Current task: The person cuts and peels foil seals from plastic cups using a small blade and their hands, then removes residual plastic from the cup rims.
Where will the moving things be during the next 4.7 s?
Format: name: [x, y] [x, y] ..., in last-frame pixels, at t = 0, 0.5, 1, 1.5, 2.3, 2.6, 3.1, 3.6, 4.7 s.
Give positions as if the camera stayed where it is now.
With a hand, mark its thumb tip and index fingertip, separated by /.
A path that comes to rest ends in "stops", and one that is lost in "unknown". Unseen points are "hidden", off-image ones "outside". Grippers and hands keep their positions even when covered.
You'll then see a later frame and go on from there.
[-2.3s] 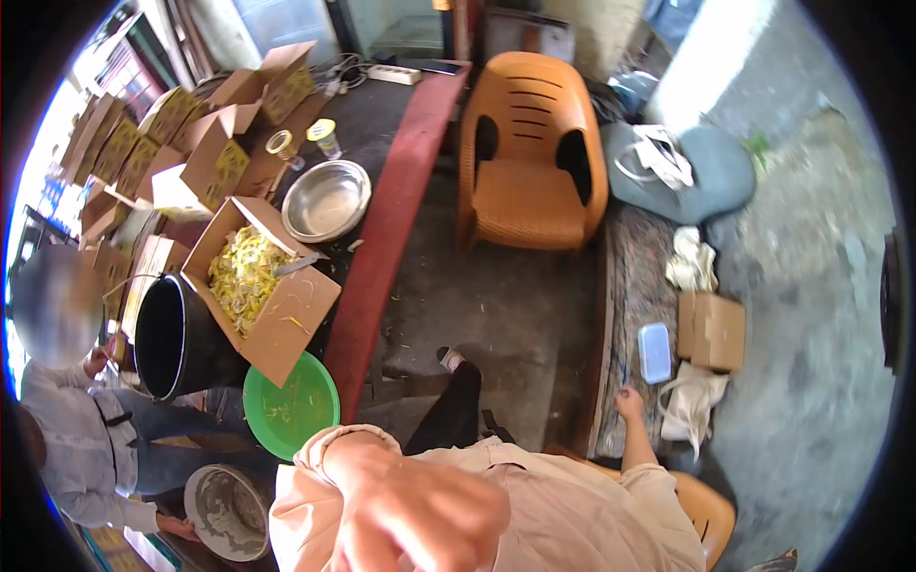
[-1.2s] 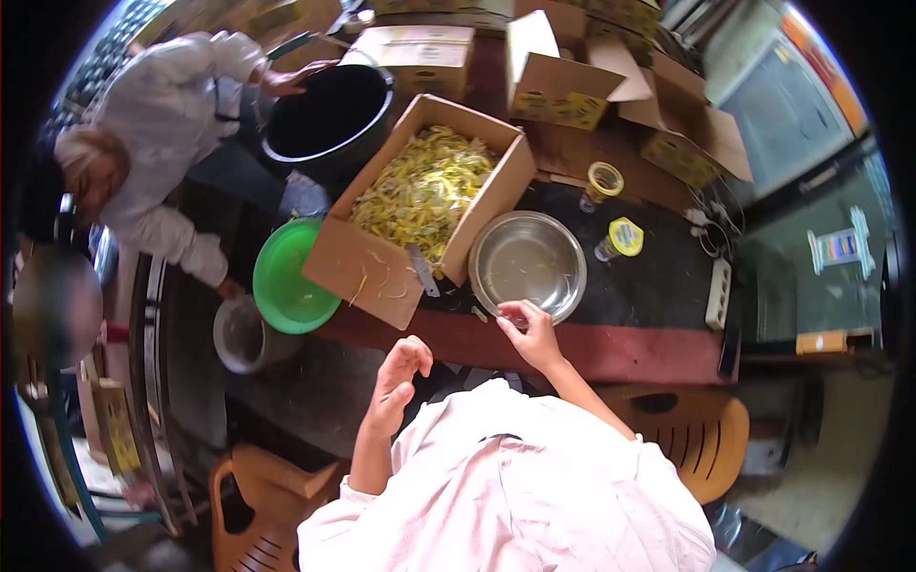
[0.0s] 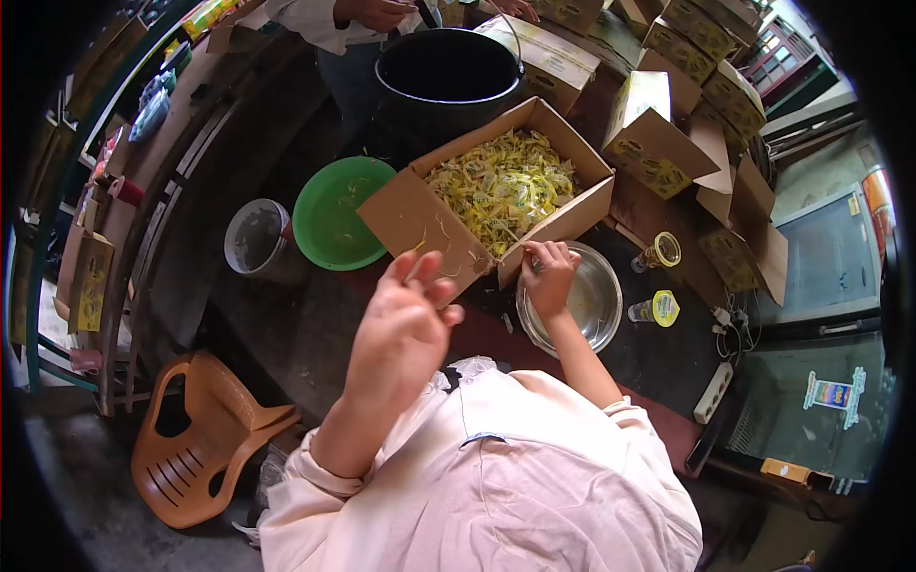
small metal blade: [511, 257] [524, 264] [536, 269] [582, 287] [661, 472] [669, 451] [629, 294] [503, 135] [472, 100]
clear plastic cup with yellow foil top: [657, 309] [657, 309] [657, 309] [657, 309] [658, 309] [673, 327] [533, 187] [472, 155] [468, 129]
left hand: [428, 324]/[409, 245] [335, 333]/[330, 325] [360, 310]/[341, 293] [401, 263]/[384, 241] [662, 330]/[666, 291] [675, 346]/[687, 307] [548, 215]/[522, 139] [486, 172]/[445, 115] [486, 138]/[440, 90]
right hand: [527, 253]/[524, 246] [537, 287]/[535, 280] [543, 291]/[544, 285] [571, 309]/[578, 307] [641, 485]/[643, 484] [652, 465]/[654, 463] [621, 311]/[625, 309] [523, 174]/[519, 150] [498, 136]/[483, 118]

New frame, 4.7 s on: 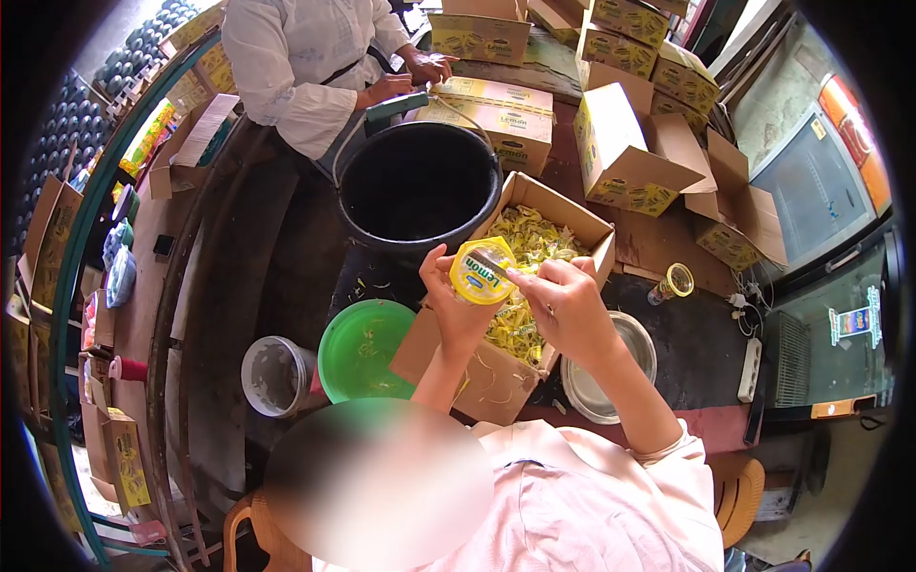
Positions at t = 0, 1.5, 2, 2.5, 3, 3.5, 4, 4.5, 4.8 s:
small metal blade: [497, 269] [510, 274] [506, 275] [508, 278] [505, 279] [527, 292] [465, 209] [439, 219] [455, 209]
clear plastic cup with yellow foil top: [484, 272] [491, 279] [491, 278] [494, 278] [495, 280] [468, 288] [352, 261] [324, 215] [331, 208]
left hand: [510, 283]/[445, 246] [492, 312]/[443, 206] [494, 310]/[443, 200] [495, 308]/[443, 201] [494, 310]/[441, 207] [475, 315]/[408, 219] [372, 279]/[278, 224] [346, 232]/[267, 196] [354, 223]/[281, 190]
right hand: [531, 296]/[511, 280] [550, 292]/[523, 279] [545, 296]/[515, 284] [545, 297]/[515, 285] [551, 302]/[519, 288] [581, 310]/[552, 301] [472, 234]/[474, 219] [454, 242]/[452, 227] [470, 237]/[479, 210]

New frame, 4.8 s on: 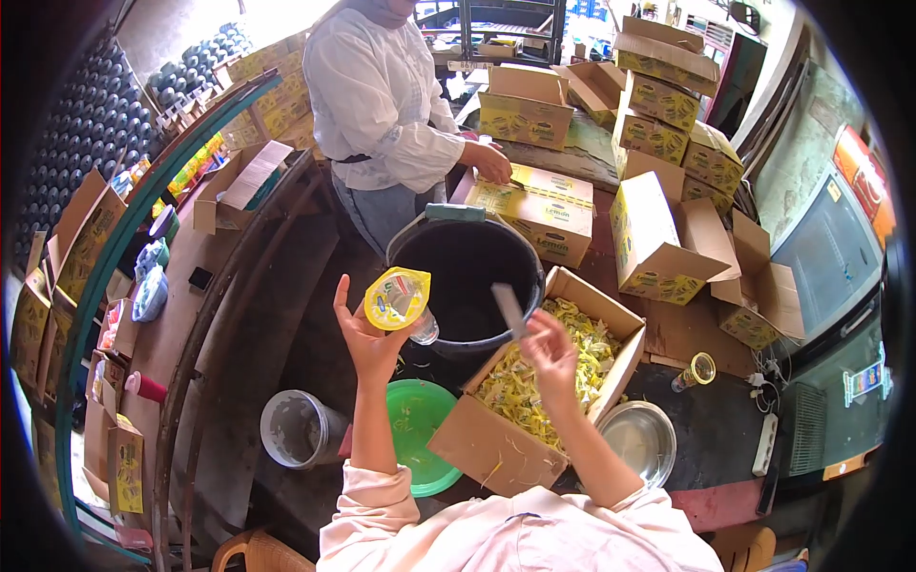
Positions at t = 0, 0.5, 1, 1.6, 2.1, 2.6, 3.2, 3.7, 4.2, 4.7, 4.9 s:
small metal blade: [511, 312] [509, 182] [514, 168] [501, 211] [507, 220] [515, 227] [482, 307] [593, 352] [598, 399] [599, 404] [605, 404]
clear plastic cup with yellow foil top: [401, 302] [440, 284] [449, 293] [449, 291] [444, 310] [396, 348] [332, 345] [418, 258] [411, 282] [425, 244] [427, 236]
left hand: [419, 318]/[348, 272] [459, 301]/[396, 263] [467, 307]/[410, 268] [468, 306]/[421, 272] [466, 325]/[412, 292] [419, 367]/[350, 327] [353, 360]/[284, 330] [427, 275]/[391, 222] [441, 279]/[445, 261] [451, 249]/[451, 249] [447, 242]/[451, 237]
right hand: [523, 339]/[532, 313] [521, 210]/[523, 189] [521, 184]/[525, 176] [517, 237]/[515, 218] [523, 245]/[518, 229] [529, 256]/[524, 238] [497, 329]/[501, 301] [599, 381]/[601, 358] [603, 425]/[605, 405] stops

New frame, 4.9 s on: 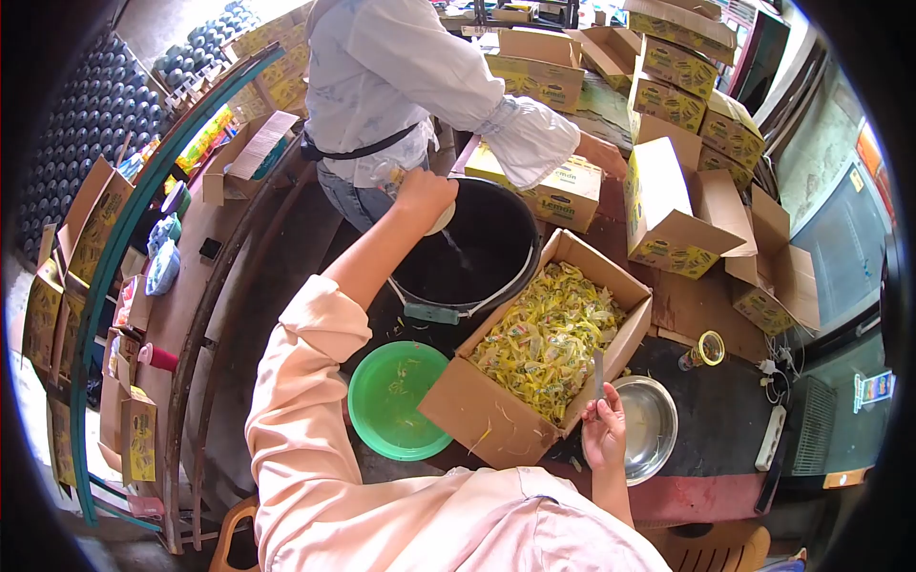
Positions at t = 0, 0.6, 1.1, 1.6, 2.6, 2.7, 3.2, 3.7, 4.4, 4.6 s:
small metal blade: [598, 378] [625, 381] [625, 382] [626, 383] [573, 410] [553, 419] [532, 426] [535, 425] [541, 428] [543, 428]
clear plastic cup with yellow foil top: [415, 196] [416, 203] [434, 208] [444, 253] [443, 283] [458, 269] [440, 282] [448, 282] [449, 268] [445, 254]
left hand: [436, 202]/[440, 197] [431, 222]/[432, 184] [438, 228]/[440, 191] [422, 276]/[441, 230] [427, 299]/[421, 280] [433, 296]/[439, 261] [425, 300]/[426, 268] [432, 300]/[432, 270] [440, 288]/[433, 261] [443, 274]/[429, 246]
right hand: [599, 404]/[605, 384] [622, 406]/[628, 389] unknown

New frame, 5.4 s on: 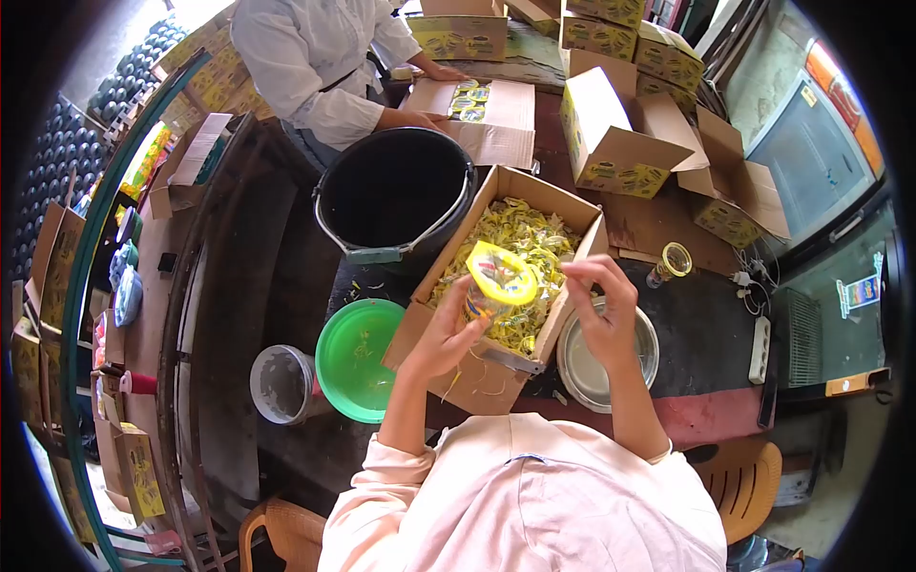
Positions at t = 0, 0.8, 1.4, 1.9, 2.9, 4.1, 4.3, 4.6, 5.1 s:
clear plastic cup with yellow foil top: [498, 282] [499, 317] [402, 350] [275, 535] [356, 504] [521, 292] [514, 283] [497, 280] [487, 294]
left hand: [484, 321]/[479, 273] [526, 349]/[518, 306] [431, 369]/[406, 333] [283, 522]/[261, 524] [390, 494]/[357, 476] [536, 309]/[523, 276] [528, 297]/[510, 268] [516, 296]/[495, 266] [508, 300]/[484, 280]
right hand: [563, 284]/[567, 270] [500, 299]/[501, 288] [470, 300]/[512, 299] [334, 484]/[293, 472] [354, 505]/[339, 490] [519, 253]/[531, 253] [513, 240]/[519, 243] [498, 232]/[503, 239] [529, 237]/[534, 234]

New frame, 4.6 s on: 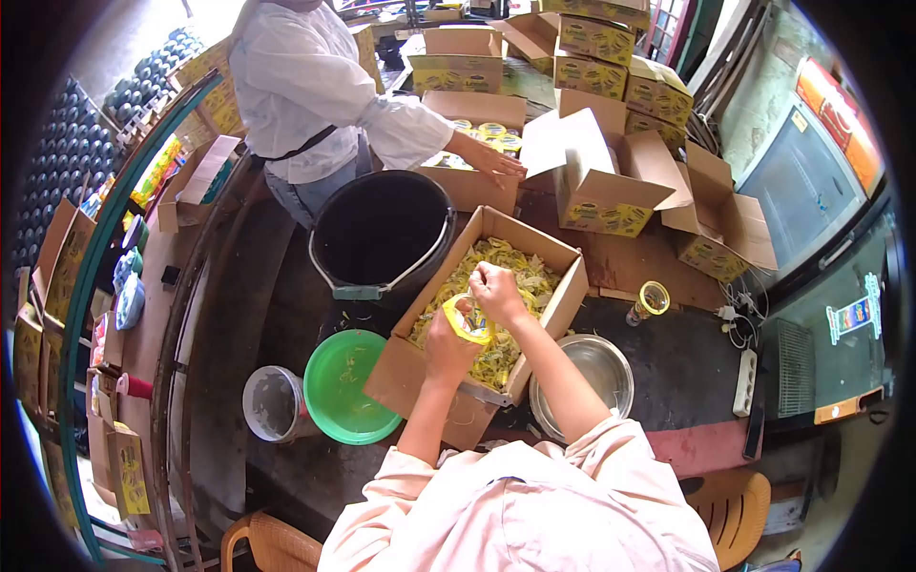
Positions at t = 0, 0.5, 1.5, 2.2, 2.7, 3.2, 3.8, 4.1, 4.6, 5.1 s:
clear plastic cup with yellow foil top: [468, 319] [456, 332] [464, 323] [452, 331] [457, 327] [461, 329] [474, 342] [476, 332] [478, 322] [452, 328]
left hand: [485, 334]/[466, 306] [475, 338]/[453, 319] [474, 337]/[455, 313] [477, 344]/[454, 318] [474, 351]/[445, 316] [466, 353]/[448, 315] [489, 359]/[479, 336] [488, 356]/[481, 326] [490, 335]/[473, 307] [478, 337]/[452, 313]
right hand: [470, 274]/[476, 281] [502, 279]/[508, 276] [472, 303]/[474, 304] [498, 309]/[500, 294] [501, 302]/[502, 293] [479, 305]/[485, 292] [469, 324]/[477, 314] [477, 308]/[486, 308] [491, 276]/[494, 287] [516, 290]/[516, 289]

